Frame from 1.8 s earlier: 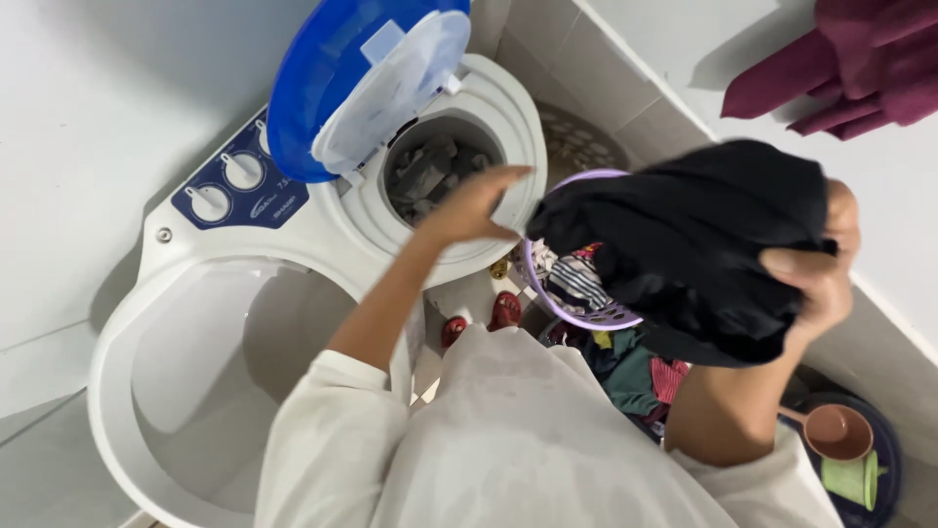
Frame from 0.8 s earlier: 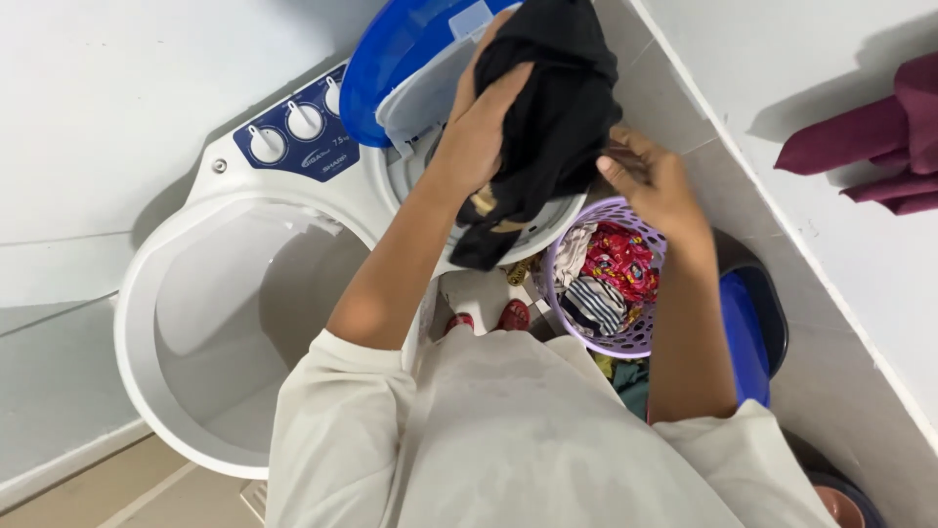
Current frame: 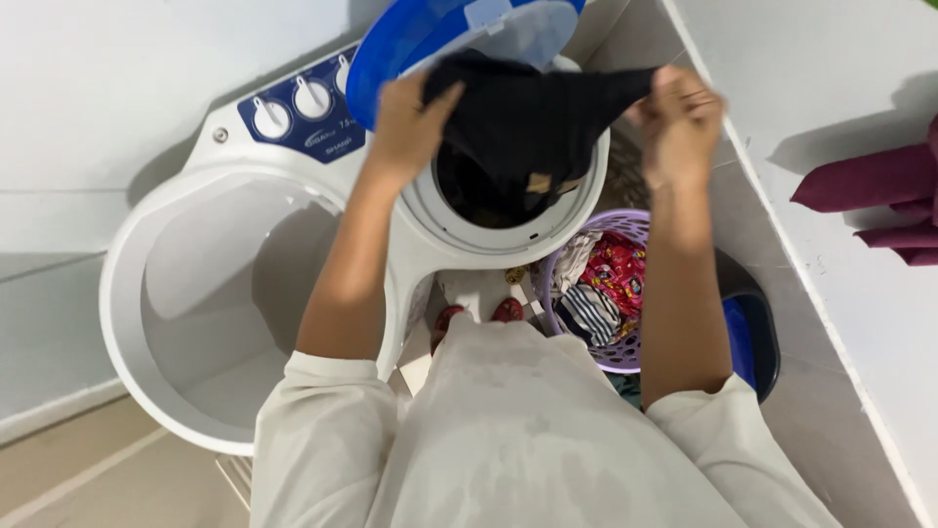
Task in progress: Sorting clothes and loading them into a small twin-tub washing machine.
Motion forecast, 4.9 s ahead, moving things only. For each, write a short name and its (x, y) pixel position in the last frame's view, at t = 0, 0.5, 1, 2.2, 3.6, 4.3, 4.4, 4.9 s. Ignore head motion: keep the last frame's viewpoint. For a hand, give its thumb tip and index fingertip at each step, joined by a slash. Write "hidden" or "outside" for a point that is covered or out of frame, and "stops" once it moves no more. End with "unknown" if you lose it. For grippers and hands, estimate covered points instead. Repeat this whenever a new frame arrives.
black garment with tan label: (520, 132) (504, 160) (506, 167) (496, 198) (497, 193) (436, 62) stops
left hand: (457, 88)/(453, 70) (434, 158)/(423, 140) (455, 176)/(439, 169) (504, 210)/(500, 167) (498, 190)/(523, 165) (564, 399)/(582, 383) (558, 422)/(573, 404) (508, 448)/(517, 430)
right hand: (658, 75)/(645, 84) (627, 114)/(621, 123) (570, 134)/(573, 138) (545, 173)/(561, 132) (607, 286)/(642, 273) (457, 471)/(464, 468) (447, 477)/(454, 475) (462, 478)/(465, 476)

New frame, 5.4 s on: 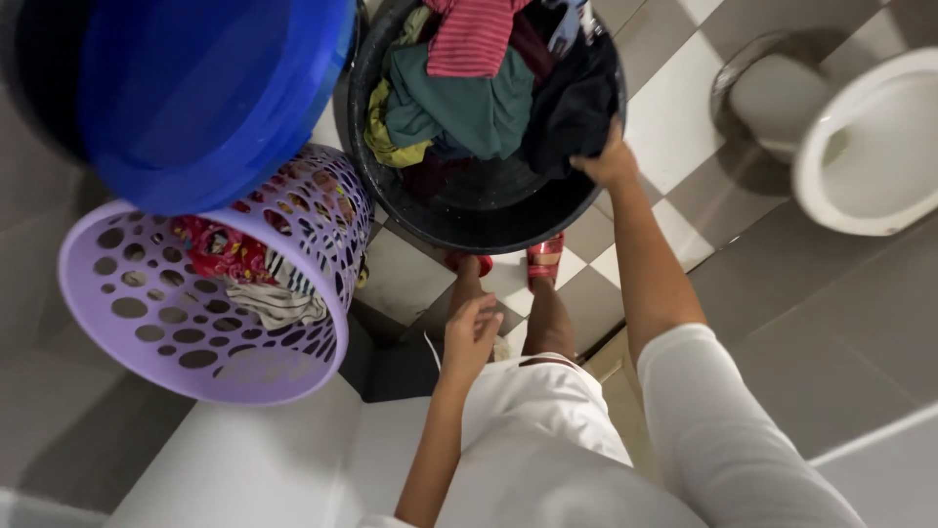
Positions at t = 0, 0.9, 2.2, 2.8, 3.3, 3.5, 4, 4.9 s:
dark navy garment: (572, 106) (514, 247) outside outside outside outside outside outside
red striped garment: (472, 34) (472, 34) (578, 355) outside outside outside outside hidden
left hand: (500, 317)/(494, 297) (531, 297)/(529, 237) (437, 387)/(420, 359) outside outside outside outside outside
right hand: (574, 165)/(621, 115) (539, 282)/(537, 266) (625, 347)/(624, 315) outside outside outside outside outside

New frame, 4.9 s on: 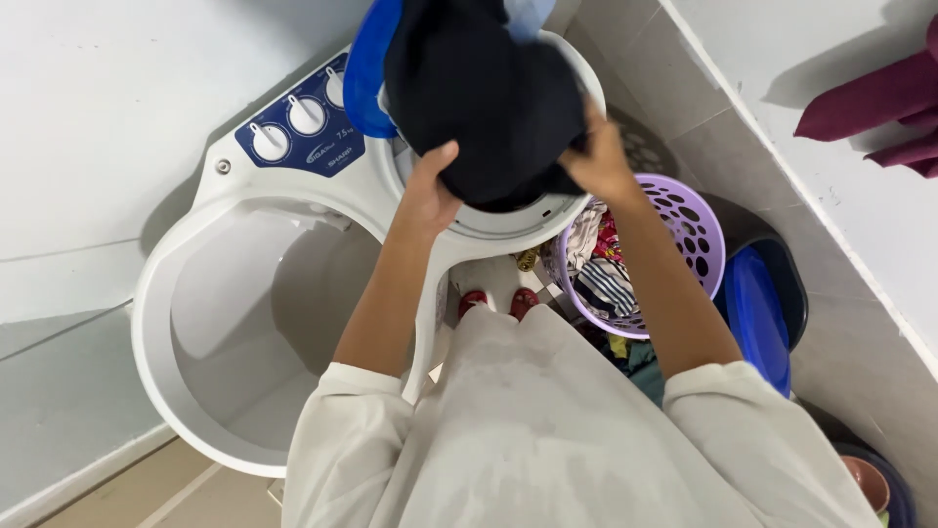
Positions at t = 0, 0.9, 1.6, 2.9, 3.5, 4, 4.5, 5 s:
dark navy garment: (484, 103) (502, 173) (487, 201) (480, 198) (493, 176) (478, 174) stops
left hand: (459, 144)/(459, 113) (492, 202)/(493, 169) (493, 209)/(499, 177) (506, 187)/(491, 145) (519, 173)/(499, 135) (449, 227)/(450, 228) (579, 409)/(577, 408) (580, 526)/(580, 519)
right hand: (559, 139)/(567, 92) (567, 156)/(575, 125) (560, 157)/(568, 122) (566, 165)/(573, 129) (572, 156)/(580, 120) (578, 294)/(583, 286) (516, 480)/(519, 478) outside

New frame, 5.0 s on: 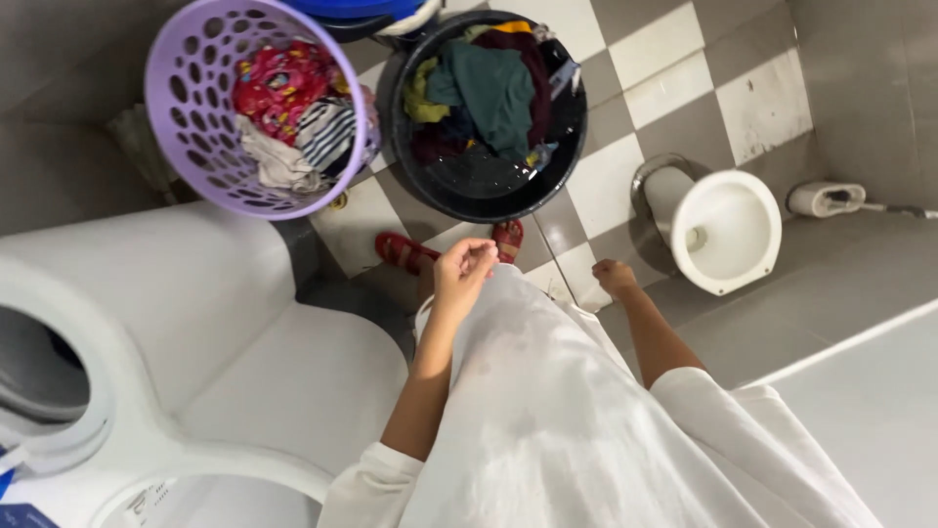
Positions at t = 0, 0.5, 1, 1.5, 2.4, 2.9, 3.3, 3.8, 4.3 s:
dark green shorts: (487, 92) (487, 92) (547, 92) (528, 119) (554, 184) (559, 185) (571, 191) (587, 185) (560, 168)
left hand: (491, 251)/(492, 246) (529, 257)/(527, 254) (520, 224)/(520, 219) (514, 221)/(509, 209) (538, 229)/(535, 214) (570, 245)/(571, 214) (494, 192)/(502, 173) (529, 180)/(540, 157) (452, 129)/(452, 123)
right hand: (593, 272)/(594, 269) (597, 226)/(595, 226) (565, 150)/(591, 125) (538, 176)/(541, 168) (578, 215)/(564, 192) (559, 222)/(572, 196) (650, 178)/(646, 177) (674, 161)/(670, 131) (687, 176)/(649, 181)

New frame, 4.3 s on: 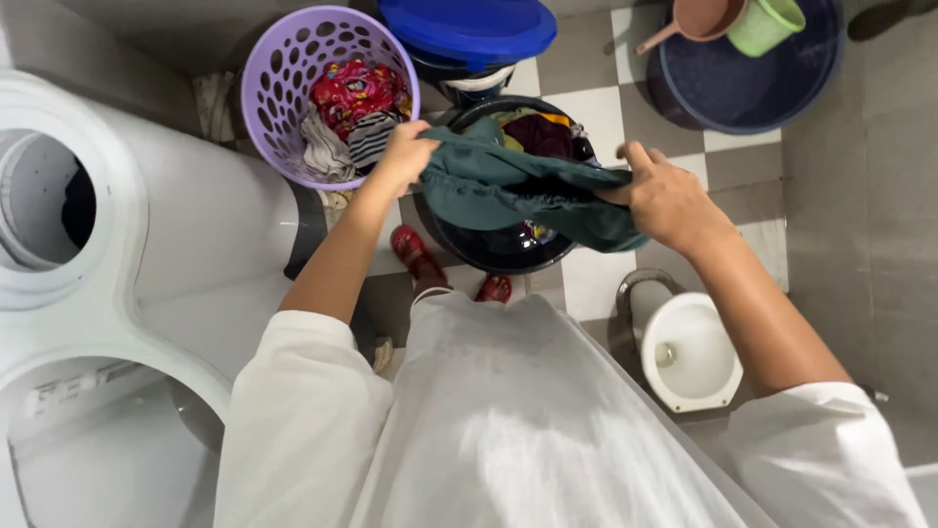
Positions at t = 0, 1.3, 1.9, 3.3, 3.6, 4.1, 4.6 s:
dark green shorts: (520, 188) (147, 259) (49, 254) (127, 264) (193, 255) (238, 248) (166, 245)
left hand: (437, 144)/(439, 141) (226, 292)/(213, 256) (99, 305)/(77, 303) (230, 283)/(177, 265) (262, 277)/(212, 252) (256, 285)/(229, 254) (224, 270)/(192, 244)
right hand: (633, 211)/(597, 210) (282, 193)/(223, 134) outside (242, 248)/(191, 251) (269, 238)/(226, 241) (275, 245)/(259, 238) (210, 242)/(205, 234)

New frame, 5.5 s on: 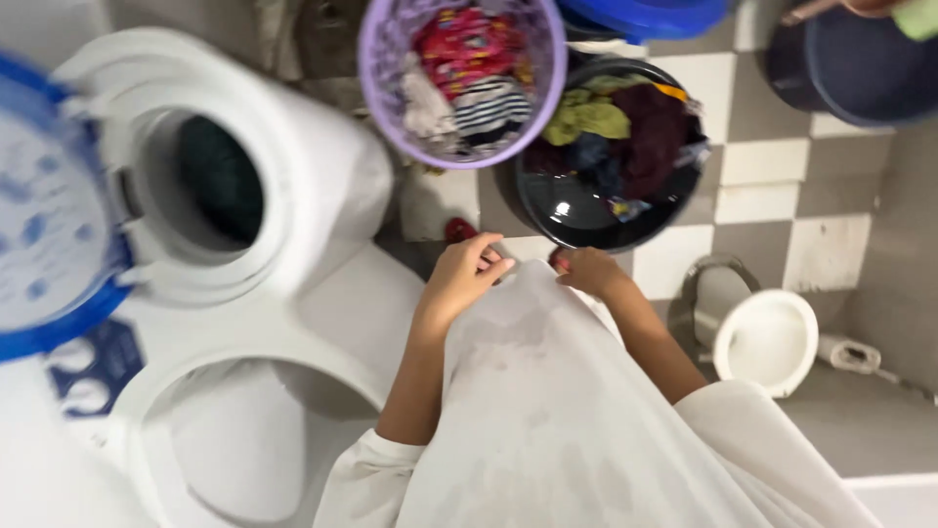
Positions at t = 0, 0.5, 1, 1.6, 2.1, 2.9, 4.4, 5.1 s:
maroon garment with yellow trim: (652, 135) (652, 135) (652, 135) (610, 154) (568, 192) (576, 179) (597, 210) (677, 294)
black and white patterned garment: hidden hidden hidden hidden (619, 115) (595, 151) (585, 167) (585, 167)
left hand: (511, 261)/(499, 238) (591, 268)/(577, 243) (565, 260)/(558, 243) (546, 204)/(542, 192) (555, 189)/(548, 176) (550, 187)/(540, 176) (540, 222)/(551, 217) (616, 279)/(604, 273)
right hand: (560, 284)/(565, 261) (624, 298)/(631, 279) (623, 254)/(630, 240) (604, 171)/(637, 160) (524, 271)/(521, 265) (576, 166)/(578, 163) (583, 267)/(586, 246) (712, 294)/(718, 286)

